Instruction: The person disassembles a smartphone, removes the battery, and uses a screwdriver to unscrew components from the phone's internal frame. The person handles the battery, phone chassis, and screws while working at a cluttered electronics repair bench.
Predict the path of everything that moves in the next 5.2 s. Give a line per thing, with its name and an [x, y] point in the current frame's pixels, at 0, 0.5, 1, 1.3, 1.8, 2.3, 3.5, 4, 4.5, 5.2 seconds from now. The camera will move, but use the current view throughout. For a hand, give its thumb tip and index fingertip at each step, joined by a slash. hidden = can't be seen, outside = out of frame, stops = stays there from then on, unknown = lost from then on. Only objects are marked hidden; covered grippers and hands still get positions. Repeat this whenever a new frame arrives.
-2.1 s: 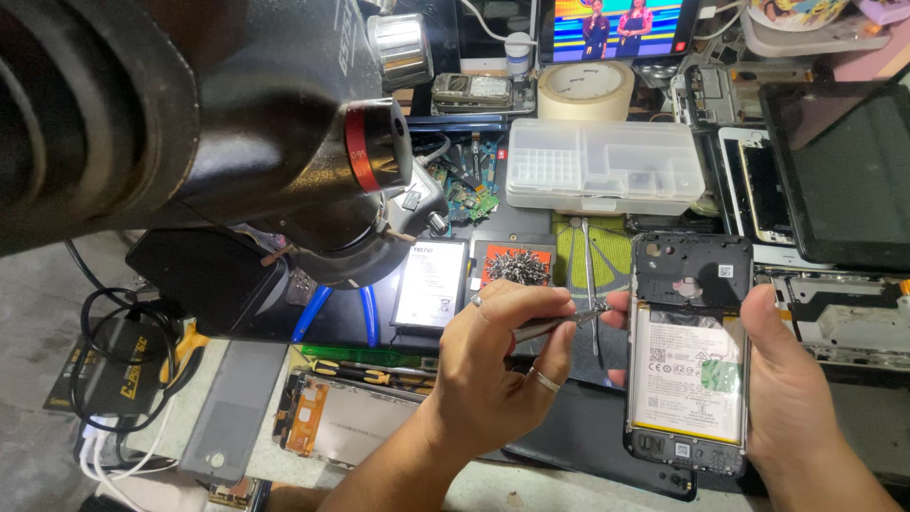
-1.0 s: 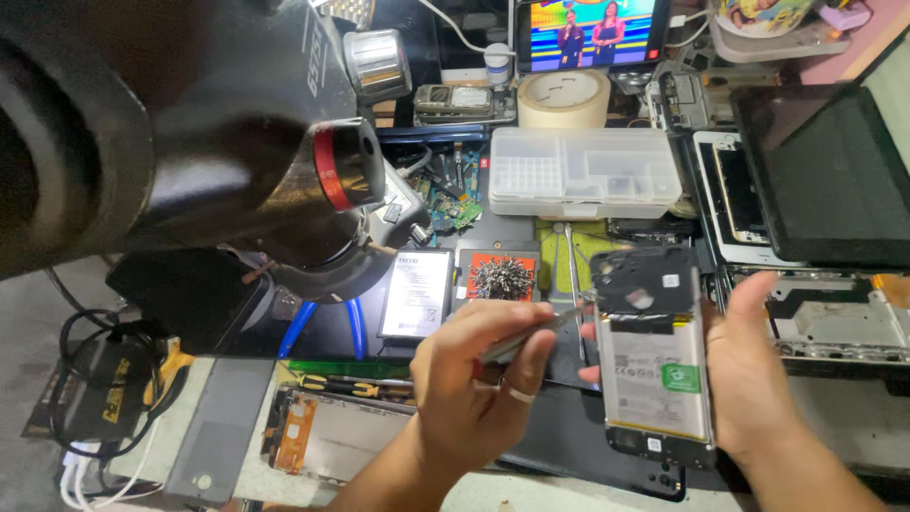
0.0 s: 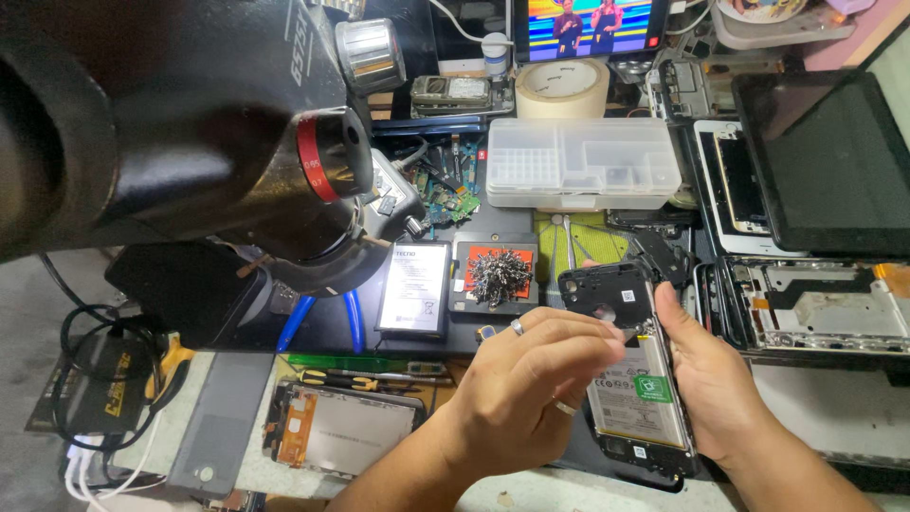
opened smartphone chassis with battery: [631, 371] [634, 371] [635, 368] [636, 370] [633, 373] [636, 367] [640, 367] [649, 360] [669, 345] [690, 351]
silver precision screwdriver with red cap: [623, 334] [588, 336] [590, 346] [591, 341] [584, 341] [566, 324] [557, 297] [582, 306] [521, 274] [529, 297]
black plastic motherboard cover: [606, 294] [613, 294] [613, 290] [621, 292] [609, 294] [613, 287] [598, 314] [610, 294] [550, 281] [559, 278]
left hand: [584, 366]/[608, 341] [613, 372]/[583, 329] [617, 375]/[589, 318] [613, 364]/[588, 322] [617, 354]/[593, 309] [575, 333]/[544, 291] [548, 304]/[512, 260] [567, 310]/[539, 263] [504, 278]/[484, 268] [532, 307]/[505, 281]
right hand: [671, 287]/[603, 308] [673, 291]/[605, 303] [672, 284]/[598, 300] [677, 285]/[605, 298] [671, 285]/[599, 297] [687, 278]/[591, 298] [728, 274]/[611, 296] [746, 261]/[611, 264] [699, 284]/[633, 270] [728, 292]/[658, 267]

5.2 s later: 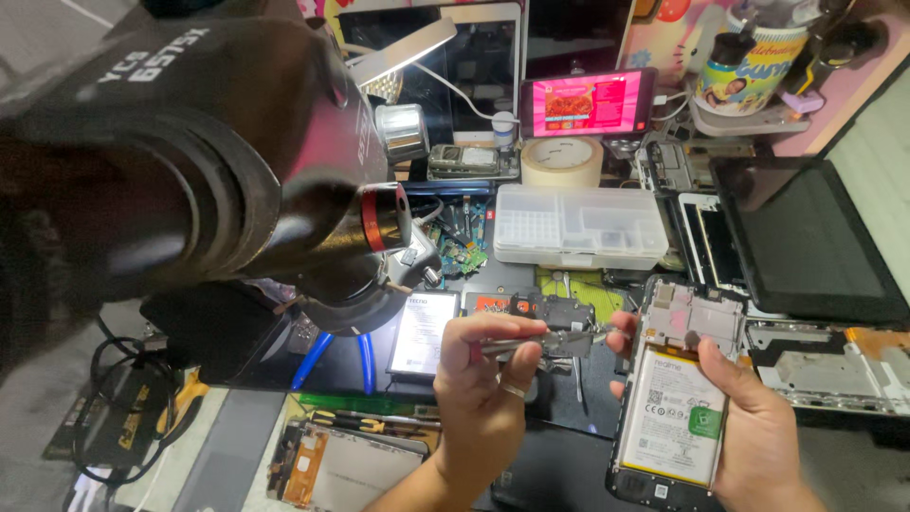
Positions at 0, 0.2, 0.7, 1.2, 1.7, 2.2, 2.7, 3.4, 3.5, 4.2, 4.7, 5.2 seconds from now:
opened smartphone chassis with battery: [678, 398] [676, 396] [672, 399] [681, 399] [675, 394] [616, 424] [632, 421] [633, 417] [636, 420] [727, 354] [724, 356] [666, 381]
silver precision screwdriver with red cap: [533, 343] [543, 346] [557, 351] [550, 349] [527, 353] [567, 352] [569, 353] [527, 333] [536, 348] [485, 417] [445, 470] hidden
black plastic motherboard cover: [560, 326] [563, 326] [568, 328] [563, 325] [542, 323] [597, 333] [620, 335] [611, 333] [612, 338] [596, 412] [595, 454] [595, 480]
left hand: [536, 351]/[512, 327] [538, 355]/[519, 334] [548, 363]/[530, 342] [544, 355]/[536, 336] [529, 357]/[510, 336] [558, 366]/[537, 339] [557, 360]/[534, 335] [545, 348]/[547, 318] [561, 363]/[559, 346] [570, 450]/[563, 429] [570, 503]/[572, 486] [600, 435]/[565, 412]
right hand: [709, 343]/[647, 318] [706, 341]/[647, 313] [698, 345]/[639, 324] [710, 339]/[642, 320] [710, 341]/[649, 325] [608, 391]/[581, 358] [623, 377]/[594, 350] [626, 372]/[601, 347] [629, 379]/[599, 353] [844, 326]/[727, 293] [824, 327]/[719, 297] [776, 323]/[639, 307]

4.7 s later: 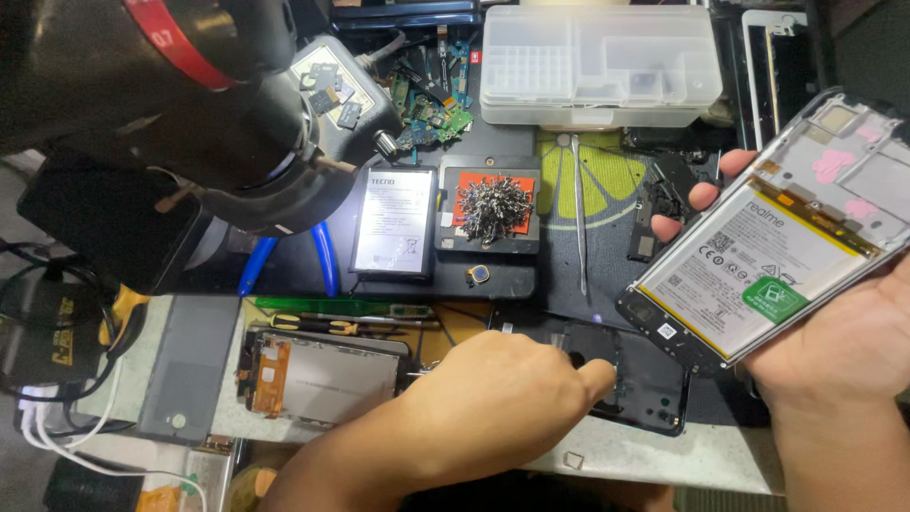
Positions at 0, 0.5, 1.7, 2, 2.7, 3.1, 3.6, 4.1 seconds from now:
opened smartphone chassis with battery: [775, 242] [692, 274] [661, 243] [673, 228] [688, 221] [713, 270] [715, 249] [728, 249]
silver precision screwdriver with red cap: [422, 373] hidden hidden hidden hidden hidden [454, 305] [512, 273]
black plastic motherboard cover: [594, 356] [588, 385] stops
left hand: [560, 406]/[564, 389] [602, 339]/[562, 313] [548, 263]/[532, 263] [534, 263]/[525, 259] [574, 290]/[545, 235] [545, 267]/[543, 231] [455, 288]/[449, 261] [529, 275]/[501, 247]
right hand: outside/[787, 163] [868, 196]/[669, 182] [665, 269]/[651, 211] [698, 233]/[670, 189] [798, 218]/[702, 159] [641, 359]/[658, 178] [638, 316]/[680, 171] [646, 312]/[698, 158]

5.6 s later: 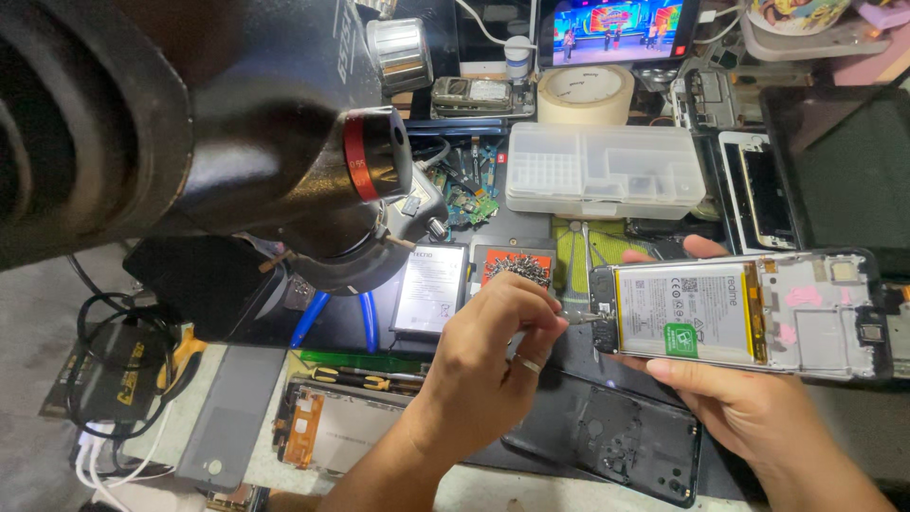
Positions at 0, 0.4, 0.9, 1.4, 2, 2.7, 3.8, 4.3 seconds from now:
opened smartphone chassis with battery: [735, 314] [728, 315] [728, 310] [709, 307] [904, 284] [889, 296] [784, 265] [784, 271]
silver precision screwdriver with red cap: [566, 320] [567, 325] [571, 321] [586, 334] [599, 300] [648, 286] [561, 444] [639, 462]
left hand: [557, 324]/[544, 318] [553, 332]/[542, 325] [553, 327]/[514, 294] [569, 339]/[543, 313] [584, 313]/[566, 321] [622, 329]/[635, 310] [541, 437]/[542, 432] [585, 474]/[620, 448]
right hand: [661, 370]/[689, 246] [659, 375]/[685, 248] [660, 374]/[685, 244] [655, 377]/[666, 247] [813, 313]/outside [797, 320]/outside [765, 320]/[801, 238] [759, 337]/[800, 232]

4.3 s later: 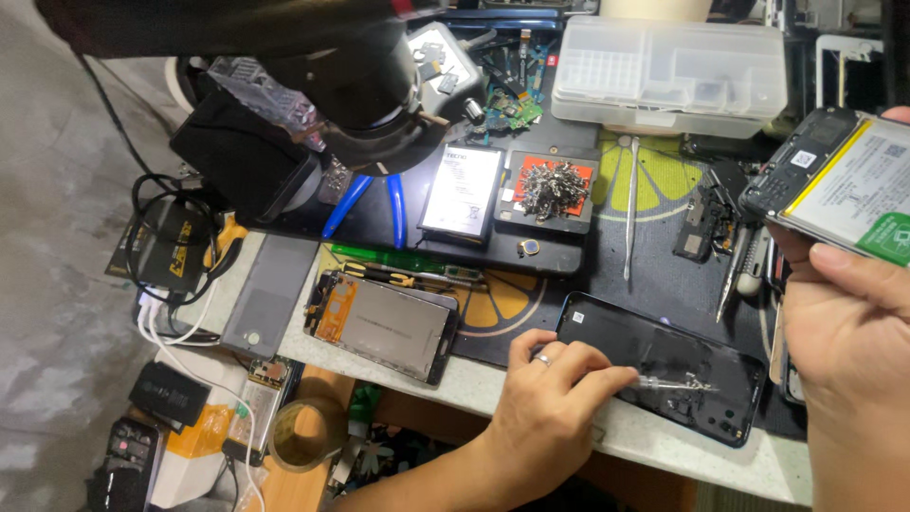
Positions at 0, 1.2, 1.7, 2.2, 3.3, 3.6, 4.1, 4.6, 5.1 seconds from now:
opened smartphone chassis with battery: [860, 195] [828, 213] [857, 232] [812, 259] [785, 284] [783, 278] [771, 302] [772, 297] [752, 268]
silver precision screwdriver with red cap: [644, 381] [502, 349] [502, 349] [502, 349] hidden hidden hidden hidden hidden
left hand: [589, 394]/[629, 373] [569, 470]/[591, 445] outside/[638, 499] outside/[663, 485] [674, 304]/[699, 286] [672, 319]/[697, 303] [676, 324]/[685, 314] [685, 338]/[681, 330] [680, 316]/[683, 303]
right hand: [811, 270]/[894, 148] [768, 277]/[829, 146] [778, 290]/outside [705, 322]/[823, 156] [676, 326]/[745, 194] [665, 316]/[743, 191] [656, 340]/[723, 217] [668, 346]/[722, 219] [712, 286]/[729, 205]

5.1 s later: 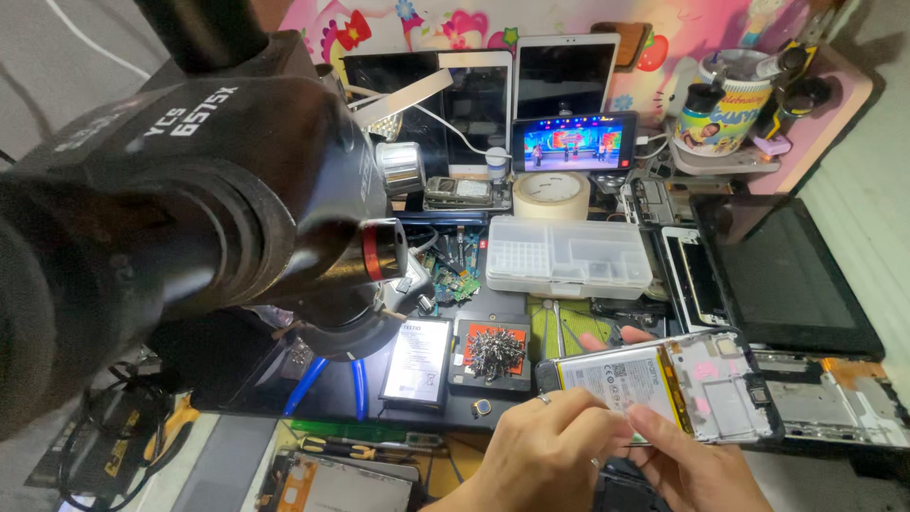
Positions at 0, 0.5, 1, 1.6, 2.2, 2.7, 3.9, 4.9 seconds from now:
opened smartphone chassis with battery: [658, 390] [649, 377] [647, 373] [656, 371] [651, 376] [652, 379] [663, 375] [631, 402]
left hand: [616, 443]/[616, 433] [607, 420]/[611, 414] [600, 415]/[606, 407] [600, 423]/[601, 412] [592, 434]/[584, 430] [598, 439]/[584, 430] [587, 415]/[592, 385] [599, 459]/[580, 442]
right hand: [634, 409]/[630, 338] [632, 413]/[619, 324] [637, 429]/[618, 321] [651, 422]/[632, 317] [644, 433]/[622, 323] [634, 419]/[620, 328] [646, 432]/[636, 317] [625, 462]/[594, 350]

